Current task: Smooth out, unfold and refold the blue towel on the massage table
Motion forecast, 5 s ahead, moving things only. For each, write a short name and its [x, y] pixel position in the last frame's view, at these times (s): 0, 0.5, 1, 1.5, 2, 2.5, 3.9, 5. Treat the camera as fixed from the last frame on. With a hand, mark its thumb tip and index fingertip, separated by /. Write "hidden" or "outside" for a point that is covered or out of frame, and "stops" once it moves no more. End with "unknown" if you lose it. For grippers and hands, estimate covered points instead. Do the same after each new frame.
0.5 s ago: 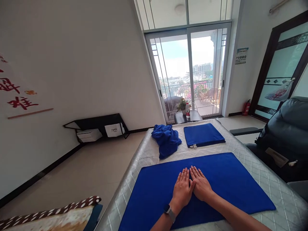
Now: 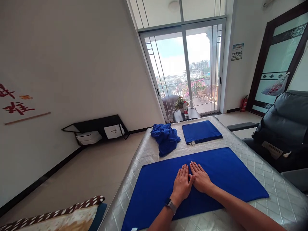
left hand: [193, 178]/[189, 167] [146, 188]/[143, 179] [147, 187]/[142, 178] [195, 193]/[191, 176] [181, 197]/[177, 181] [141, 210]/[136, 194] [173, 167]/[170, 160] [150, 171]/[148, 165]

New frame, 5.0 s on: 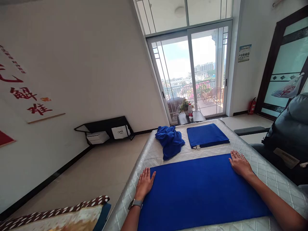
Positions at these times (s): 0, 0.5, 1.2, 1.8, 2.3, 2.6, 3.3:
left hand: [154, 175]/[152, 168] [195, 169]/[193, 162] [190, 170]/[186, 162] [154, 175]/[151, 168] [170, 171]/[164, 164] [197, 181]/[194, 170] [165, 189]/[161, 177]
right hand: [231, 160]/[231, 153] [195, 170]/[192, 162] [198, 169]/[197, 161] [232, 161]/[231, 156] [216, 166]/[215, 157] [193, 181]/[190, 171] [226, 175]/[226, 164]

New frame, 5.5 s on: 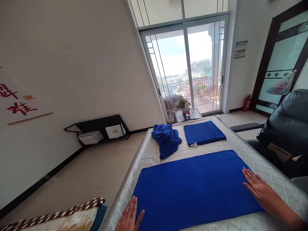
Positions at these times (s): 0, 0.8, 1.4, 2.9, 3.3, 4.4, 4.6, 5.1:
left hand: [142, 211]/[138, 195] [192, 169]/[189, 160] [189, 170]/[185, 161] [155, 167]/[158, 165] [189, 168]/[189, 161] [188, 168]/[188, 160] [187, 169]/[185, 161] [146, 178]/[150, 171]
right hand: [245, 186]/[241, 171] [188, 169]/[186, 161] [192, 168]/[191, 160] [219, 155]/[214, 152] [190, 170]/[186, 161] [189, 168]/[188, 160] [190, 168]/[192, 159] [225, 160]/[226, 152]

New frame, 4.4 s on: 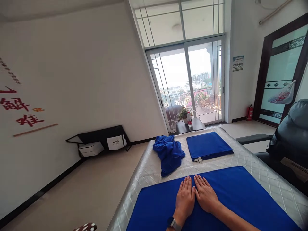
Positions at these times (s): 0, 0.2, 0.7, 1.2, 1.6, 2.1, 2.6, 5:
left hand: [194, 189]/[193, 178] [192, 190]/[189, 179] [146, 201]/[151, 192] [149, 197]/[148, 189] [180, 194]/[176, 182] [199, 202]/[194, 187] [162, 211]/[159, 197] outside/[161, 218]
right hand: [195, 189]/[194, 178] [196, 189]/[197, 177] [236, 178]/[236, 168] [240, 177]/[240, 167] [209, 191]/[207, 178] [195, 201]/[194, 186] [235, 192]/[235, 179] [235, 227]/[228, 204]

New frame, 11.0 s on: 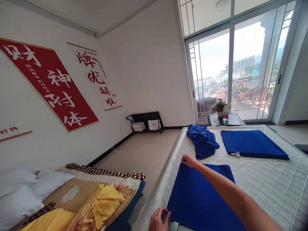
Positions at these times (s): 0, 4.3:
blue towel: [205, 196] outside
left hand: [170, 208]/[169, 214] [197, 204]/[196, 199]
right hand: [181, 163]/[181, 161] outside

